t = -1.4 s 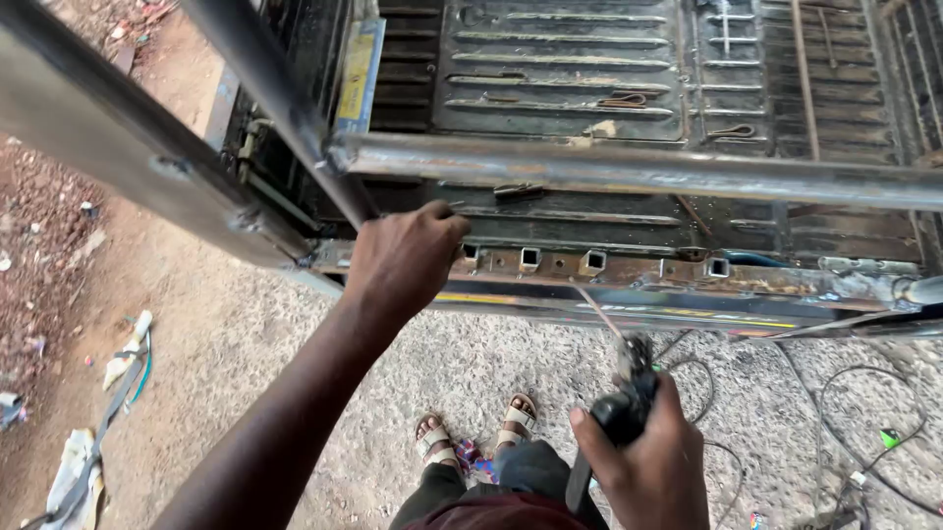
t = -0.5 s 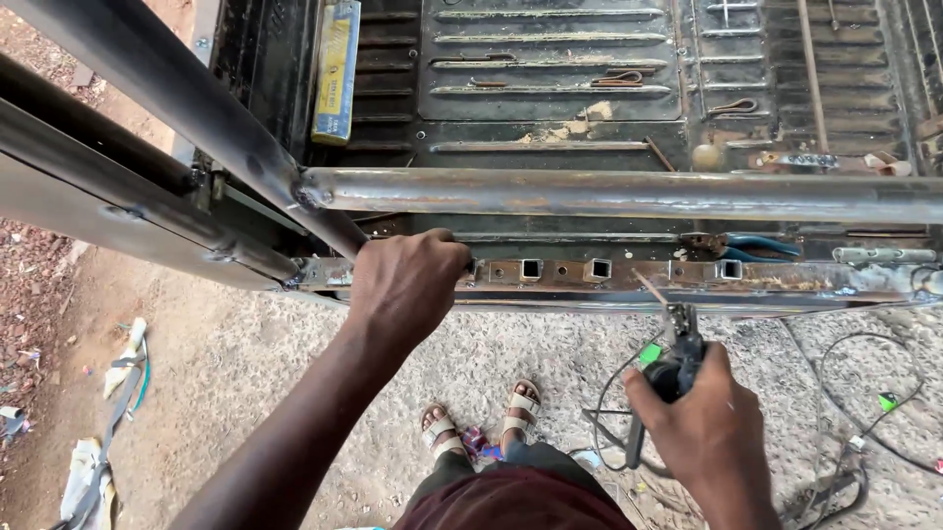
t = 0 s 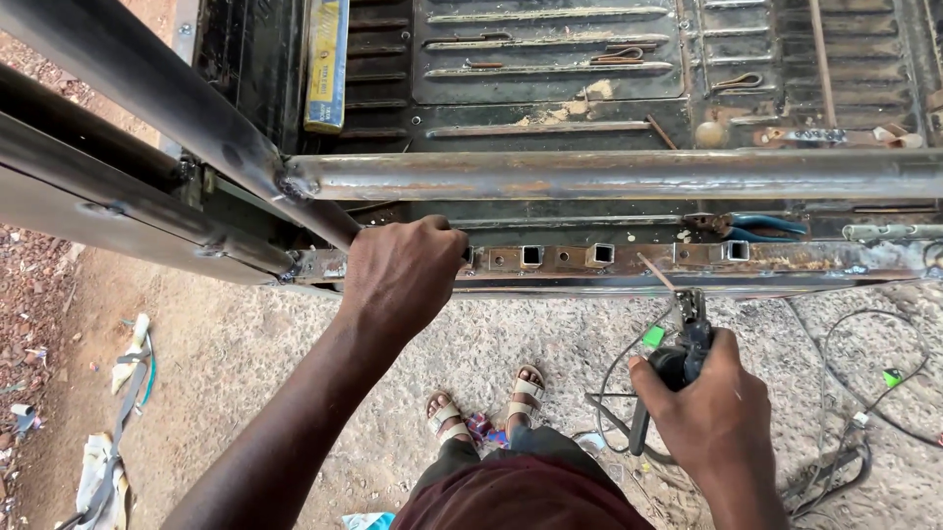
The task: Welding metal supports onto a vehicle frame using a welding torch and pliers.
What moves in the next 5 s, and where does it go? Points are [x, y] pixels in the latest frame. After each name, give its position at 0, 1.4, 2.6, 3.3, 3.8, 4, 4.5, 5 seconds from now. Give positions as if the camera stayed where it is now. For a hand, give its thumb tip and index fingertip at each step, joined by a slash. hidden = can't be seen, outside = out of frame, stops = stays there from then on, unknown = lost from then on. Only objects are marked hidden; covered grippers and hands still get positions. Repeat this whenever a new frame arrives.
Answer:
black welding electrode holder: [682, 353] [706, 367] [541, 347] [539, 359] [538, 356] [539, 356] [541, 358] [595, 372]
left hand: [446, 261]/[445, 258] [436, 251]/[431, 275] [449, 247]/[442, 279] [441, 259]/[439, 275] [454, 257]/[452, 267] [440, 260]/[440, 276] [446, 259]/[443, 273] [483, 258]/[479, 256]
right hand: [639, 368]/[685, 376] [647, 370]/[700, 376] [507, 383]/[540, 344] [503, 385]/[542, 343] [506, 396]/[533, 332] [502, 377]/[538, 335] [500, 381]/[537, 353] [543, 386]/[590, 363]

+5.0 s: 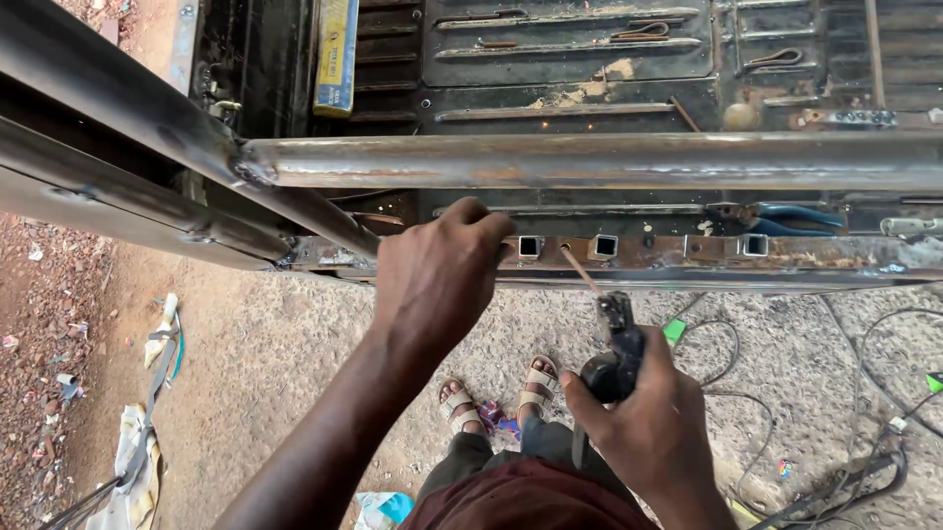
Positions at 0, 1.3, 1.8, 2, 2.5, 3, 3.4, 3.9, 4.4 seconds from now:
black welding electrode holder: [616, 361] [596, 340] [602, 341] [601, 342] [603, 343] [598, 347] stops
left hand: [500, 240]/[496, 237] [501, 241]/[501, 256] [507, 237]/[505, 260] [526, 243]/[518, 257] [494, 244]/[499, 257] [538, 246]/[524, 250] [499, 242]/[502, 259] [520, 235]/[522, 247] [520, 241]/[519, 251]
right hand: [560, 374]/[611, 350] [547, 357]/[592, 337] [564, 362]/[596, 339] [558, 363]/[597, 337] [557, 360]/[594, 338] [558, 366]/[593, 346] [554, 367]/[594, 353] [554, 370]/[590, 336] [548, 365]/[588, 339]

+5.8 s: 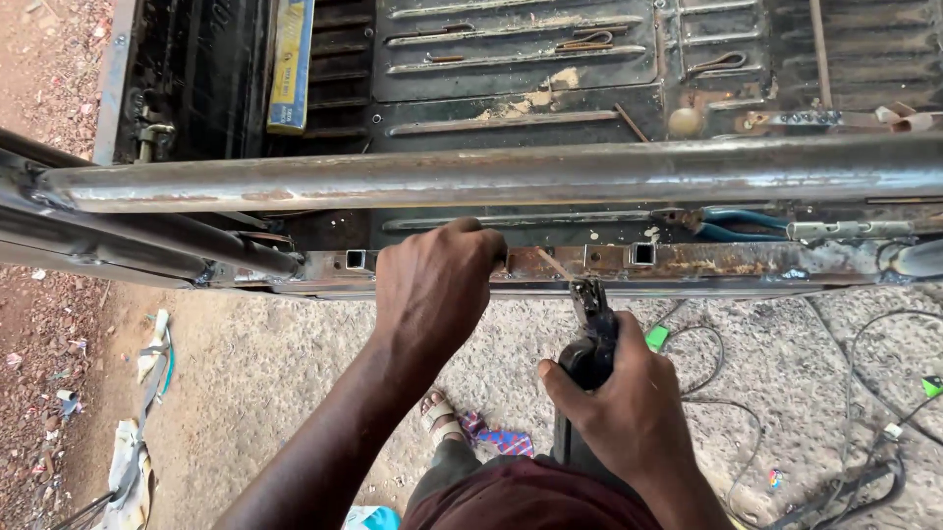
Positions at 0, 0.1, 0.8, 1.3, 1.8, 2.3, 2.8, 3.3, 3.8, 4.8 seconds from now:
black welding electrode holder: [591, 347] [583, 344] [571, 341] [575, 341] [571, 350] [568, 351] [576, 350] [569, 353] [752, 391] [644, 353]
left hand: [480, 250]/[489, 258] [480, 251]/[491, 258] [488, 266]/[491, 263] [486, 247]/[494, 244] [483, 271]/[493, 247] [490, 249]/[490, 242] [493, 259]/[499, 230] [490, 259]/[503, 232] [496, 252]/[495, 250] [567, 266]/[561, 243]
right hand: [542, 369]/[586, 347] [537, 369]/[573, 354] [533, 360]/[551, 339] [534, 363]/[564, 350] [527, 370]/[564, 336] [530, 372]/[561, 353] [534, 371]/[567, 353] [523, 371]/[566, 343] [688, 392]/[737, 373] [598, 371]/[632, 360]

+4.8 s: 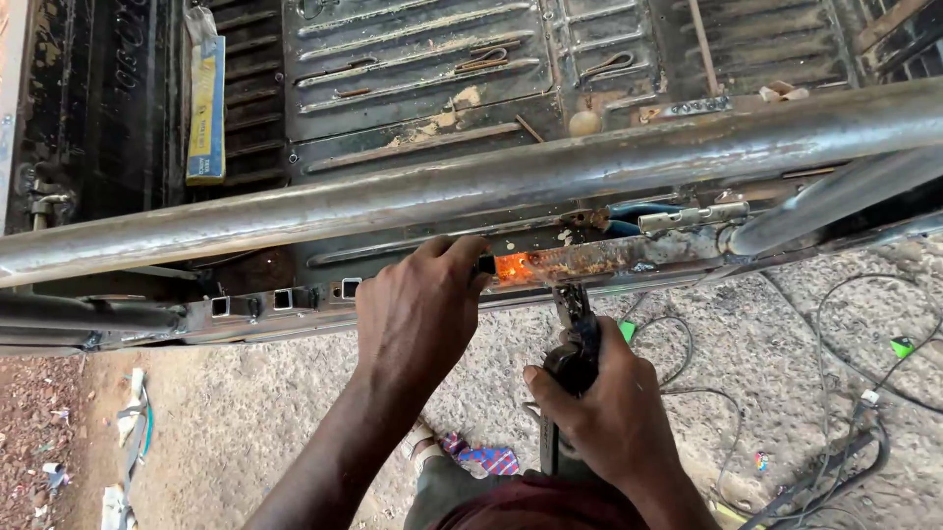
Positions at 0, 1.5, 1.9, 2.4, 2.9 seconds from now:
black welding electrode holder: [575, 350] [551, 348] [551, 350] [555, 357] [561, 359]
left hand: [486, 275]/[479, 253] [478, 276]/[487, 263] [459, 286]/[470, 274] [477, 277]/[471, 256] [475, 277]/[472, 248]
right hand: [530, 375]/[567, 359] [507, 373]/[553, 341] [511, 380]/[554, 334] [519, 389]/[566, 342] [517, 380]/[561, 352]

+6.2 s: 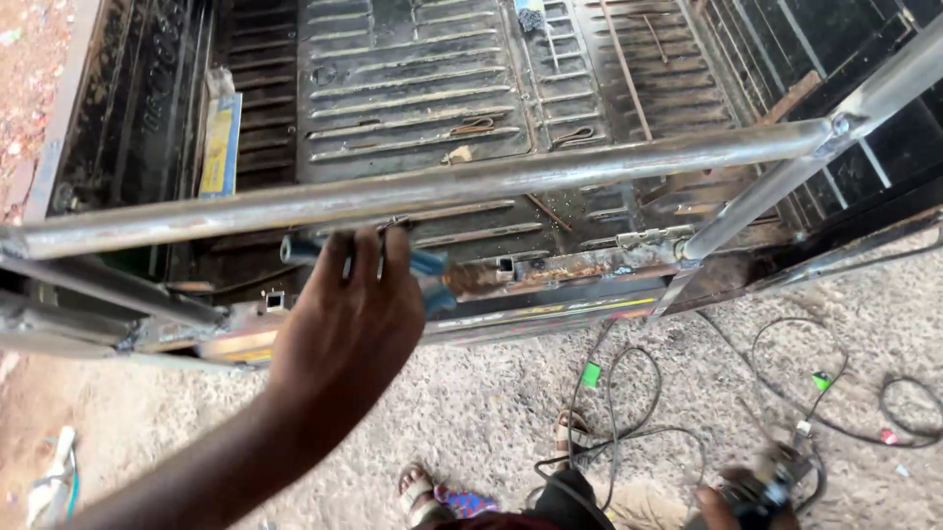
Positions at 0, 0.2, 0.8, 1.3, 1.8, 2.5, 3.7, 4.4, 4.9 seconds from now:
black welding electrode holder: [759, 493] [709, 465] [674, 449] [624, 394] [515, 325] [491, 314] [486, 309] [490, 309] [499, 312]
blue-handled pliers: [420, 272] [427, 272] [379, 249] [424, 274] [447, 346] stops
small square-tube metal bracket: [504, 268] [504, 268] [466, 279] [493, 237] [483, 256] [464, 258] hidden hidden [461, 259]
left hand: [381, 295]/[369, 295] [387, 285]/[372, 268] [380, 287]/[393, 254] [405, 320]/[379, 287] [450, 358]/[471, 362] [440, 356]/[458, 361] [436, 356]/[452, 361] [438, 355]/[458, 360] [442, 356]/[463, 362]
right hand: [708, 494]/[760, 458] [670, 473]/[690, 447] [641, 465]/[656, 430] [583, 415]/[613, 368] [482, 349]/[526, 329] [463, 337]/[502, 296] [461, 341]/[499, 291] [467, 342]/[504, 294] [471, 338]/[512, 303]

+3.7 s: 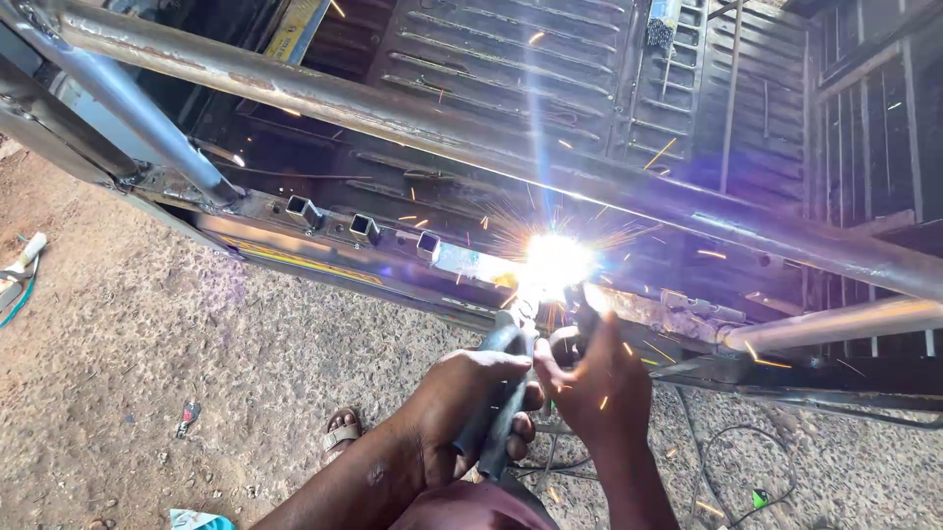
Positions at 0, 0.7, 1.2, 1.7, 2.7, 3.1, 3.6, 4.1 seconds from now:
black welding electrode holder: [575, 333] [574, 333] [584, 340] [579, 335] [693, 430] [705, 455] [656, 453] [628, 422]
blue-handled pliers: [510, 346] [510, 346] [512, 343] [512, 343] [543, 317] [393, 301] [358, 200] [443, 299]
small square-tube metal bracket: [427, 244] [427, 244] [427, 244] [427, 244] [427, 244] [427, 244] [427, 244] [513, 232]
left hand: [518, 362]/[530, 374] [522, 363]/[536, 375] [525, 365]/[541, 381] [520, 365]/[532, 379] [531, 369]/[531, 352] [361, 343]/[348, 339] [348, 257]/[362, 213] [450, 330]/[439, 312]
right hand: [535, 352]/[595, 320] [538, 355]/[593, 323] [545, 353]/[599, 337] [542, 345]/[595, 333] [656, 423]/[676, 405] [668, 453]/[689, 435] [620, 459]/[642, 430] [588, 430]/[630, 409]

